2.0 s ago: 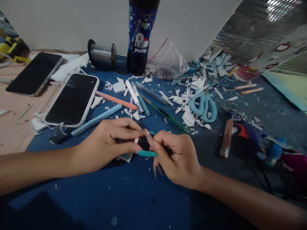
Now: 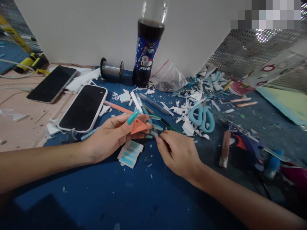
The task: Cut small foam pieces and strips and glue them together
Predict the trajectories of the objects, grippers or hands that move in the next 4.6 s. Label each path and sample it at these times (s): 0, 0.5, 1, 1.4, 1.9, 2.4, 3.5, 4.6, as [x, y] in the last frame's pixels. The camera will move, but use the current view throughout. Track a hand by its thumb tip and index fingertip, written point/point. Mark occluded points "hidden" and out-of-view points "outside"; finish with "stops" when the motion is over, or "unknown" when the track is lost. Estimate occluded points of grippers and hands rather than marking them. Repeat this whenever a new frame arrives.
orange triangular foam piece: [139, 127] [140, 133] [145, 142] [147, 146] [149, 152] [151, 153] [147, 145] [149, 147]
thin metal pin: hidden [156, 140] [156, 149] [155, 150] [153, 151] [156, 151] [151, 149] [151, 149]
left hand: [138, 120]/[146, 118] [144, 143]/[141, 125] [144, 151]/[147, 135] [146, 154]/[153, 138] [147, 159]/[159, 145] [145, 160]/[160, 149] [144, 151]/[152, 139] [146, 156]/[159, 140]
right hand: [159, 136]/[162, 148] [164, 138]/[166, 151] [165, 151]/[170, 168] [162, 151]/[170, 170] [160, 152]/[170, 174] [163, 151]/[170, 170] [161, 151]/[169, 169] [159, 152]/[168, 167]

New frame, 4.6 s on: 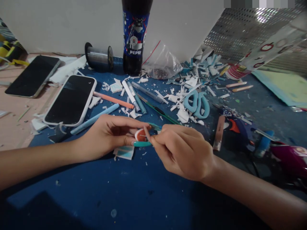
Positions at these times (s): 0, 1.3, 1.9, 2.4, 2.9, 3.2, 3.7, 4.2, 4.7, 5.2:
orange triangular foam piece: [141, 135] [142, 134] [145, 140] [146, 144] [146, 144] [146, 144] [163, 135] [177, 128] stops
blue-striped white foam piece: [124, 152] [124, 152] [124, 152] [124, 152] [124, 152] [124, 152] [124, 152] [124, 152] [131, 141] [121, 141]
green craft knife: [159, 111] [159, 111] [159, 111] [159, 111] [159, 111] [159, 111] [159, 111] [159, 111] [166, 97] [191, 89]
left hand: [139, 144]/[151, 127] [137, 134]/[139, 126] [139, 140]/[135, 141] [140, 152]/[129, 142] [138, 153]/[132, 151] [134, 150]/[126, 151] unknown
right hand: [151, 138]/[161, 153] [135, 145]/[139, 142] [140, 132]/[147, 152] [141, 135]/[152, 160] [141, 143]/[155, 163] [146, 136]/[163, 154] [167, 126]/[178, 142] [162, 111]/[169, 99] [168, 101]/[167, 98] [195, 97]/[184, 105]

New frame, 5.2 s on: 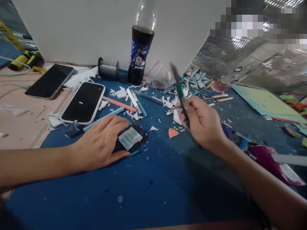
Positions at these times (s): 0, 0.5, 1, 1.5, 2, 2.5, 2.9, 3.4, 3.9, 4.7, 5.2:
green craft knife: [181, 97] [158, 132] [142, 132] stops
right hand: [185, 103]/[177, 109] [167, 132]/[164, 135] [163, 134]/[145, 130] [162, 134]/[145, 128] [162, 134]/[144, 128] [163, 136]/[144, 130] [161, 134]/[143, 129] [162, 134]/[143, 130] [162, 132]/[142, 130] [162, 133]/[144, 131] [164, 133]/[145, 130]

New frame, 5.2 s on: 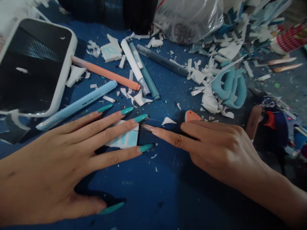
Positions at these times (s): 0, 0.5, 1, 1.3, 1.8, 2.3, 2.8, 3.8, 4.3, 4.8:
blue-striped white foam piece: [126, 137] [126, 137] [126, 136] [126, 138] [120, 137] [119, 136] [120, 134] stops
green craft knife: [148, 130] [161, 129] [151, 128] [148, 129] [156, 129] [174, 112] [171, 121] [150, 143] stops
left hand: [107, 195]/[138, 149] [107, 194]/[140, 149] [107, 194]/[140, 153] [108, 198]/[141, 153] [106, 199]/[141, 153] [107, 199]/[140, 150] [105, 198]/[141, 155] [106, 199]/[138, 156] stops
right hand: [189, 130]/[155, 125] [204, 130]/[164, 126] [184, 129]/[154, 123] [185, 131]/[151, 125] [202, 132]/[161, 127] [212, 120]/[178, 108] [208, 129]/[177, 116] [186, 146]/[153, 139] [189, 148]/[153, 139] [191, 146]/[152, 139]

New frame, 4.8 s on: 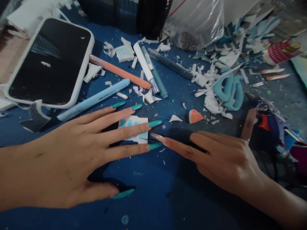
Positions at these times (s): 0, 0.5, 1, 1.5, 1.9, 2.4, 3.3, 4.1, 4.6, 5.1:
green craft knife: [157, 140] [156, 138] [156, 137] [158, 138] [157, 138] [155, 138] [158, 137] [165, 134] [170, 131] [161, 135]
left hand: [121, 185]/[149, 148] [120, 183]/[149, 144] [120, 184]/[150, 145] [118, 183]/[150, 144] [118, 183]/[150, 144] [120, 192]/[151, 147] [122, 185]/[149, 146] [123, 186]/[152, 147] stops
right hand: [198, 141]/[162, 134] [195, 139]/[161, 132] [188, 139]/[164, 131] [191, 137]/[163, 132] [190, 135]/[159, 131] [189, 136]/[160, 131] [194, 137]/[162, 130] [202, 134]/[171, 127] [211, 132]/[179, 125] [206, 136]/[168, 128]

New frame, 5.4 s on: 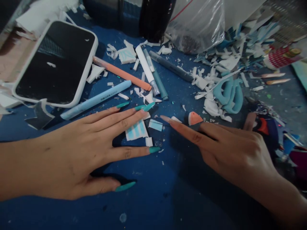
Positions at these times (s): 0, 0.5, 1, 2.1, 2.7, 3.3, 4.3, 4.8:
blue-striped white foam piece: [136, 130] [136, 130] [141, 127] [140, 144] stops
green craft knife: [169, 124] [160, 143] [183, 121] [165, 130] [162, 136] stops
small white foam offcut: [149, 142] [150, 140] [171, 115] stops
left hand: [120, 182]/[151, 151] [117, 178]/[151, 157] [119, 179]/[151, 142] [106, 185]/[147, 166] [109, 184]/[147, 162] [115, 179]/[146, 160] [116, 187]/[148, 155] [110, 191]/[149, 162]
right hand: [202, 132]/[171, 120] [203, 144]/[164, 138] [228, 140]/[187, 119] [195, 135]/[166, 127] [199, 139]/[166, 132] [201, 136]/[166, 130] [192, 135]/[163, 129] [203, 138]/[169, 131]

